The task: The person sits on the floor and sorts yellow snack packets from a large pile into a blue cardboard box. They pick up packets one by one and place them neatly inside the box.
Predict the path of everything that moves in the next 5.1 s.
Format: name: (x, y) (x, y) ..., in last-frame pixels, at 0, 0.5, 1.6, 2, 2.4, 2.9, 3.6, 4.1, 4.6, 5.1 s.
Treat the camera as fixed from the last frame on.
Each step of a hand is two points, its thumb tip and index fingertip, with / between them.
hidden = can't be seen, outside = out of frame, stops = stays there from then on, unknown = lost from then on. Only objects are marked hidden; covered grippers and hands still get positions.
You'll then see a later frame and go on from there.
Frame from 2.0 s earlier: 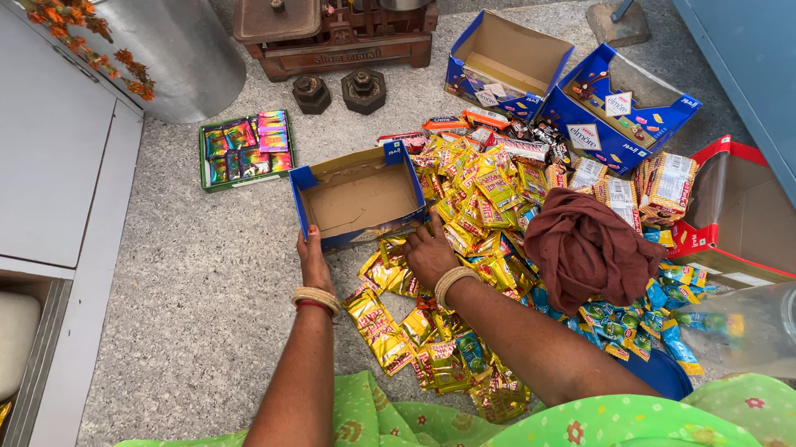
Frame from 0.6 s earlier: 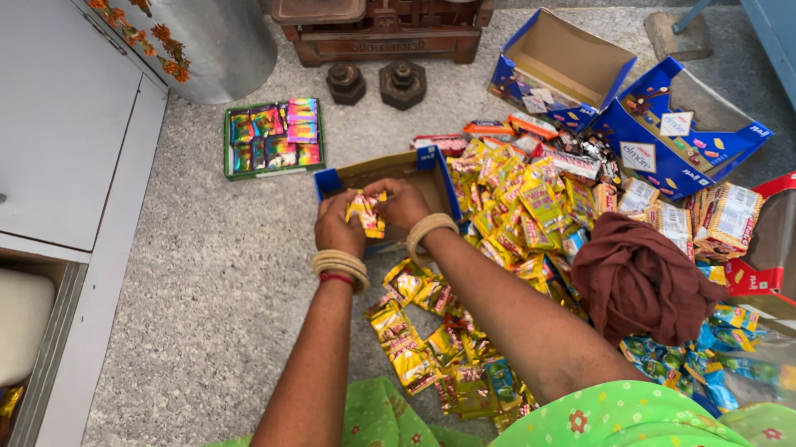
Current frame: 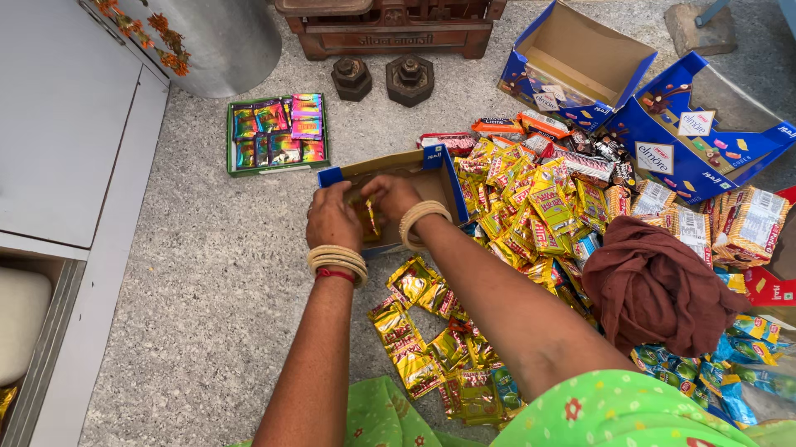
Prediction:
yellow snack packet: hidden hidden (444, 298) (439, 296) (451, 251) (450, 227) (395, 198) (384, 201) (361, 200) (365, 205)
left hand: (346, 205)/(346, 183) (340, 220)/(343, 190) (436, 296)/(430, 275) (410, 298)/(413, 281) (442, 253)/(435, 248) (418, 211)/(419, 204) (378, 200)/(368, 174) (343, 197)/(347, 171) (338, 206)/(354, 172) (364, 209)/(375, 187)
right hand: (377, 205)/(366, 195) (374, 235)/(369, 215) (438, 246)/(436, 247) (444, 273)/(445, 271) (458, 254)/(451, 252) (468, 228)/(456, 221) (412, 206)/(407, 172) (396, 204)/(392, 185) (377, 214)/(367, 209) (376, 221)/(373, 207)

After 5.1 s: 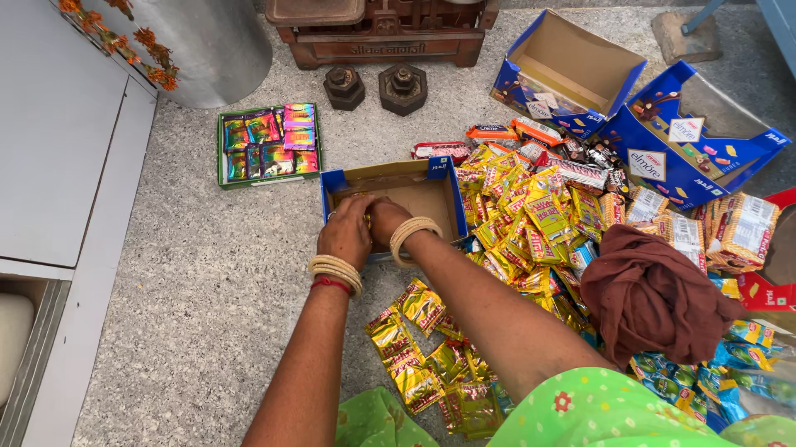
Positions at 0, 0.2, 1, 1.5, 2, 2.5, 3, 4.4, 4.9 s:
yellow snack packet: hidden hidden hidden (493, 256) (501, 227) (430, 194) (393, 210) hidden (383, 210)
left hand: (358, 218)/(369, 196) (370, 215)/(379, 189) (492, 264)/(502, 251) (478, 267)/(475, 251) (483, 222)/(483, 213) (410, 193)/(395, 170) (378, 211)/(373, 194) (432, 210)/(423, 187) (529, 234)/(522, 215)
right hand: (371, 230)/(367, 216) (381, 214)/(376, 195) (504, 256)/(493, 241) (508, 274)/(500, 254) (494, 251)/(498, 208) (440, 201)/(437, 179) (408, 227)/(400, 210) (434, 214)/(426, 192) (554, 230)/(560, 211)

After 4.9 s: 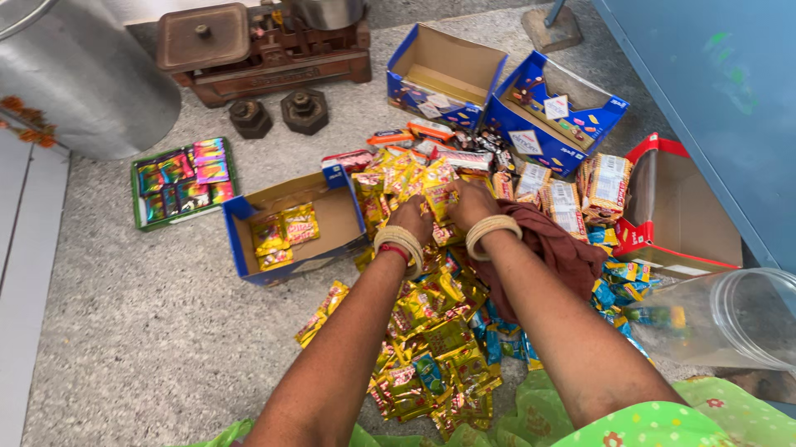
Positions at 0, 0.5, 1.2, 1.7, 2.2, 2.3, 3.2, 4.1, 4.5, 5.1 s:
yellow snack packet: (440, 200) (432, 188) (347, 184) (297, 227) (293, 241) (292, 241) (296, 245) stops
strip of yellow snack packets: (321, 315) (321, 315) (321, 315) (321, 315) (321, 315) (321, 315) (337, 349) (374, 270) (371, 228) (319, 200)
left hand: (428, 216)/(421, 200) (421, 203)/(419, 174) (348, 191)/(332, 162) (286, 231)/(288, 217) (280, 249)/(284, 229) (278, 246)/(282, 225) (331, 346)/(314, 293) (376, 247)/(382, 228) (366, 199)/(360, 169) (302, 179)/(292, 160)
right hand: (447, 208)/(449, 190) (431, 201)/(435, 178) (363, 195)/(360, 166) (313, 233)/(305, 215) (315, 247)/(303, 244) (316, 247)/(305, 240) (357, 317)/(339, 302) (413, 248)/(406, 245) (386, 219)/(384, 224) (332, 200)/(327, 165)

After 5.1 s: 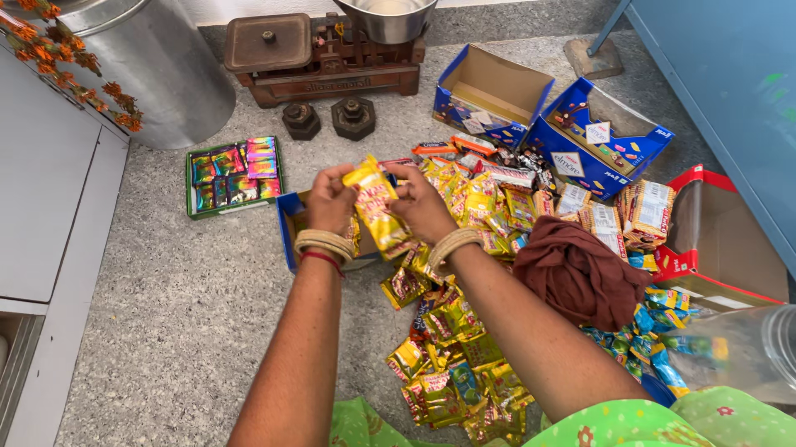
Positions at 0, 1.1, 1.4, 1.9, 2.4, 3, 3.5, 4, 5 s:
strip of yellow snack packets: (377, 206) (359, 225) (362, 221) (367, 227) stops
yellow snack packet: hidden hidden hidden hidden hidden (472, 236) (469, 224) (443, 209) (370, 215)
left hand: (359, 184)/(351, 165) (359, 241)/(367, 232) (355, 230)/(347, 220) (405, 202)/(414, 188) (464, 219)/(463, 203) (474, 246)/(471, 223) (462, 228)/(459, 206) (430, 213)/(428, 207) (376, 226)/(380, 216)
right hand: (388, 207)/(386, 173) (376, 236)/(351, 227) (372, 248)/(371, 242) (413, 203)/(405, 202) (482, 216)/(478, 209) (481, 253)/(481, 234) (478, 246)/(480, 227) (457, 215)/(457, 185) (384, 232)/(379, 228)

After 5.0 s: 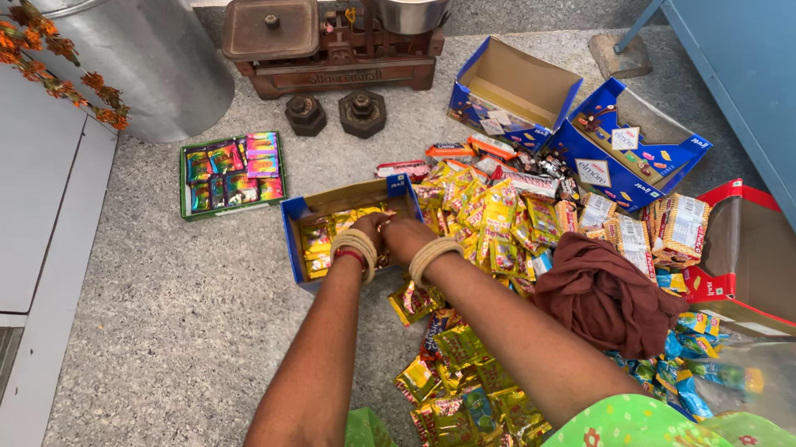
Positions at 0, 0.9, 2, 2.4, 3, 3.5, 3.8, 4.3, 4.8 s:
yellow snack packet: hidden hidden (486, 254) (487, 242) (400, 215) (377, 233) (380, 253) (389, 248) (399, 243)
left hand: (383, 231)/(387, 220) (375, 231)/(380, 209) (478, 262)/(470, 245) (475, 238)/(479, 233) (378, 204)/(381, 188) (370, 230)/(374, 221) (375, 238)/(379, 238) (379, 224)/(385, 218) (417, 259)/(415, 258)
right hand: (394, 241)/(388, 235) (388, 249)/(385, 233) (500, 275)/(503, 241) (500, 257)/(504, 240) (419, 221)/(417, 182) (392, 226)/(389, 221) (384, 240)/(371, 230) (391, 233)/(378, 228) (416, 273)/(406, 267)

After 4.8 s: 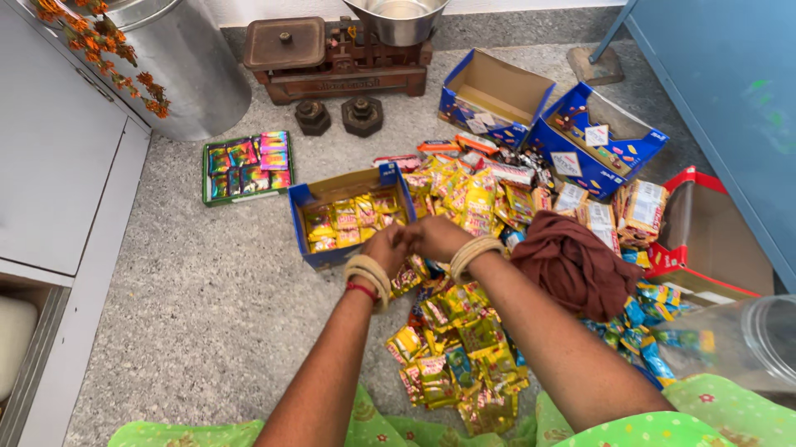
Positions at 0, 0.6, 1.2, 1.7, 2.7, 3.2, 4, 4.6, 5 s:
yellow snack packet: (378, 287) (385, 285) (405, 270) (420, 263) (475, 225) (446, 210) (342, 210) (338, 236) (323, 240)
left hand: (410, 237)/(408, 237) (388, 297)/(373, 268) (408, 333)/(387, 299) (405, 314)/(407, 293) (464, 239)/(463, 213) (431, 200)/(419, 183) (340, 207)/(336, 202) (326, 219)/(319, 203) (292, 214)/(289, 203)
right hand: (409, 249)/(400, 245) (399, 287)/(386, 271) (418, 278)/(401, 263) (437, 264)/(436, 262) (484, 246)/(487, 215) (462, 205)/(462, 198) (356, 224)/(356, 218) (348, 241)/(342, 232) (342, 249)/(329, 241)

